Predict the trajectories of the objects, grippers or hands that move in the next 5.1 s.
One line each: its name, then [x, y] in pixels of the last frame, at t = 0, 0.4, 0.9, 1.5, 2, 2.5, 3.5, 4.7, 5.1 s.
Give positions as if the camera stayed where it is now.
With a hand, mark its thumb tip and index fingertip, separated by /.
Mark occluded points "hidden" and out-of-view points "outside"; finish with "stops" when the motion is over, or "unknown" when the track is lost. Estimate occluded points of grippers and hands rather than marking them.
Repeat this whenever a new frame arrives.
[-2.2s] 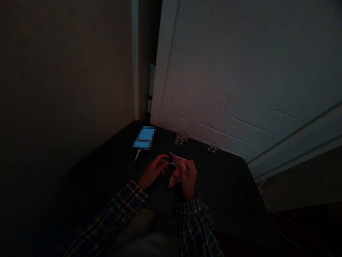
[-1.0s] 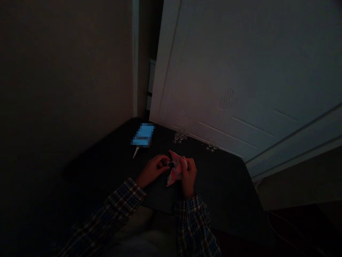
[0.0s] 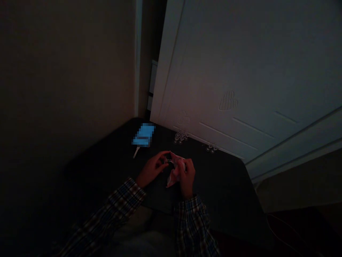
left hand: [168, 164]/[170, 153] [170, 166]/[171, 162] [170, 166]/[170, 156] [170, 164]/[170, 164] [170, 167]/[171, 161] [168, 163]/[169, 159] [165, 160]/[166, 162] [167, 161]/[169, 164] [169, 164]/[170, 167]
right hand: [181, 162]/[179, 164] [183, 161]/[180, 163] [183, 161]/[179, 163] [183, 161]/[180, 163] [182, 161]/[183, 158] [182, 162]/[180, 159] [181, 163]/[179, 159] [179, 163]/[178, 158] [176, 164]/[175, 158]

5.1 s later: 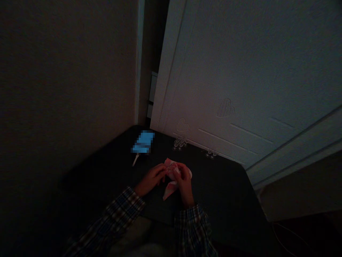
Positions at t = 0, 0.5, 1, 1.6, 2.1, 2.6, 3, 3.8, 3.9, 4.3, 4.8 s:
right hand: [176, 171]/[175, 165] [173, 172]/[175, 164] [180, 170]/[179, 165] [175, 172]/[177, 163] [182, 168]/[179, 167] unknown

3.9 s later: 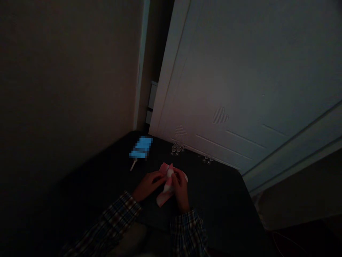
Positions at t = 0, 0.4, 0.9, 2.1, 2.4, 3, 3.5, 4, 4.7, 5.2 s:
pink and white checked cloth: [169, 182] [168, 182] [169, 187] [169, 189] [169, 189] [168, 188] [169, 188] [172, 185] [168, 187] [168, 187]
left hand: [166, 179]/[165, 183] [166, 180]/[166, 183] [168, 182]/[168, 179] [166, 182]/[170, 177] [166, 183]/[170, 177] [166, 182]/[170, 175] [166, 181]/[170, 175] [168, 181]/[169, 177] [162, 172]/[164, 167] [166, 180]/[164, 172]
right hand: [175, 175]/[172, 169] [174, 175]/[170, 171] [175, 175]/[175, 172] [174, 177]/[173, 177] [174, 177]/[174, 176] [174, 177]/[171, 176] [176, 175]/[174, 173] [180, 174]/[176, 177] [175, 176]/[172, 175] [176, 176]/[176, 171]

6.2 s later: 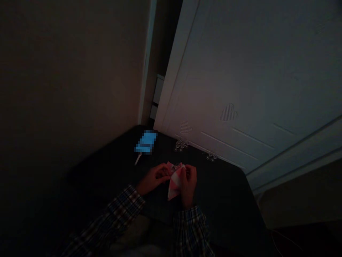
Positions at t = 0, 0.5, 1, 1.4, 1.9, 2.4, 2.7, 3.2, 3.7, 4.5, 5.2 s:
left hand: [171, 178]/[170, 174] [170, 176]/[171, 172] [167, 168]/[170, 166] [170, 172]/[170, 165] [168, 170]/[169, 173] [169, 171]/[170, 164] [167, 169]/[169, 169] [169, 171]/[169, 170] [169, 172]/[169, 170] [168, 170]/[170, 171] [167, 170]/[166, 176]
right hand: [185, 169]/[184, 168] [181, 170]/[179, 169] [180, 170]/[178, 170] [182, 170]/[179, 171] [181, 170]/[178, 172] stops

